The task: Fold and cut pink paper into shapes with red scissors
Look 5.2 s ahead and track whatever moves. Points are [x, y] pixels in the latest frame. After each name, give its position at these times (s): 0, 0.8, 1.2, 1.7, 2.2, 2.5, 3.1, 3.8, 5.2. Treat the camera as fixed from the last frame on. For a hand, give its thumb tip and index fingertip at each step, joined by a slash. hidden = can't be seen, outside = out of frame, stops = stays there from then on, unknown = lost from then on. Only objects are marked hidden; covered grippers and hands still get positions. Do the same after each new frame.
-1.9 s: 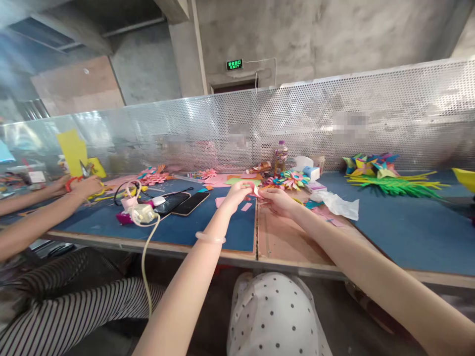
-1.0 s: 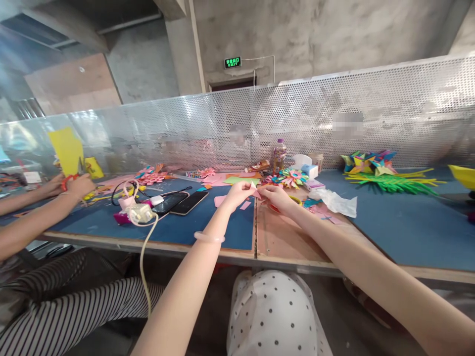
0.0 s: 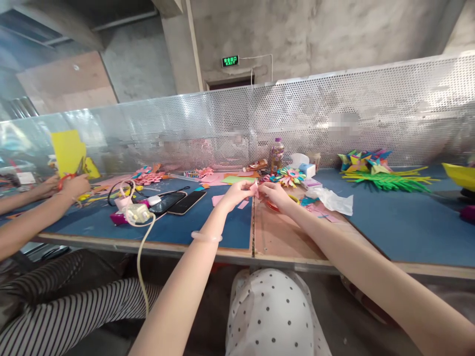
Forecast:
left hand: [258, 192]/[258, 190] [255, 188]/[256, 187] [254, 187]/[256, 187] [255, 190]/[258, 188] [253, 191]/[257, 187] [253, 190]/[259, 186] [255, 189]/[257, 189] [253, 194]/[253, 181] [256, 192]/[256, 186]
right hand: [259, 191]/[259, 195] [253, 189]/[255, 195] [251, 192]/[253, 197] [255, 190]/[256, 195] [258, 191]/[257, 194] [260, 189]/[258, 194] [262, 180]/[260, 192] [256, 190]/[256, 193] [253, 189]/[259, 198]

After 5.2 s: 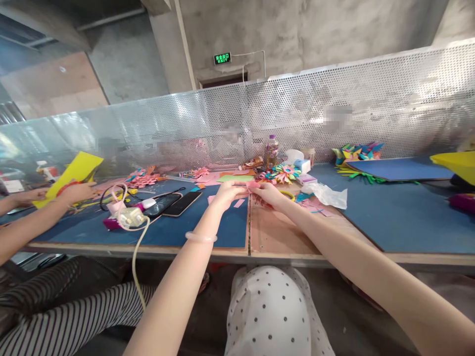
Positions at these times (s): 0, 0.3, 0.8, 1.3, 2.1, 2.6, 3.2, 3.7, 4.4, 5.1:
right hand: [248, 187]/[254, 196] [248, 186]/[254, 193] [251, 183]/[250, 186] [250, 184]/[248, 186] [252, 184]/[251, 186] [249, 188]/[251, 192] [248, 190]/[249, 192] [248, 189]/[252, 193] [247, 190]/[248, 193] [247, 184]/[248, 185]

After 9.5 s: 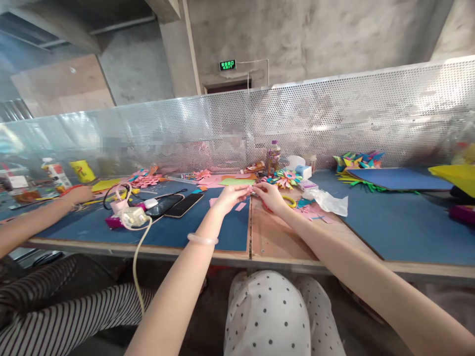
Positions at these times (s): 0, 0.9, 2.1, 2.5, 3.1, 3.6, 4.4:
left hand: [252, 191]/[253, 186] [253, 192]/[253, 196] [257, 194]/[253, 198] [257, 200]/[256, 202] [254, 196]/[254, 197] [254, 191]/[254, 192] [251, 188]/[252, 188]

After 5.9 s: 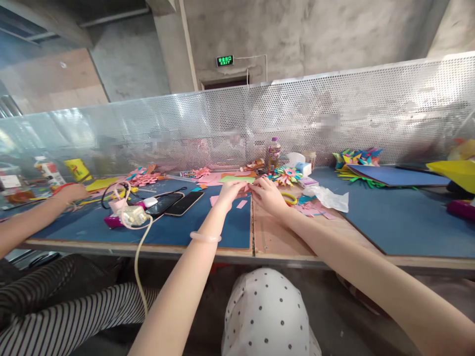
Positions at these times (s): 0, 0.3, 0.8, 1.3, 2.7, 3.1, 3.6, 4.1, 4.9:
right hand: [253, 192]/[246, 186] [251, 194]/[244, 188] [258, 181]/[255, 188] [254, 186]/[252, 192] stops

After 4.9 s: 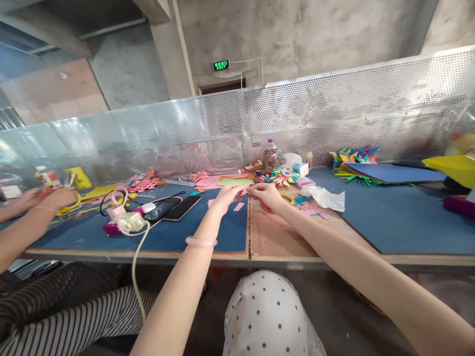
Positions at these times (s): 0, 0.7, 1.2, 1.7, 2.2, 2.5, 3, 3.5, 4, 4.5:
left hand: [247, 186]/[248, 188] [247, 187]/[248, 188] [246, 187]/[247, 189] [246, 187]/[247, 190] [247, 189]/[248, 189] [246, 188]/[247, 188] [247, 189]/[247, 188] [248, 192]/[247, 193] [251, 199]/[250, 200] [248, 197]/[247, 197]

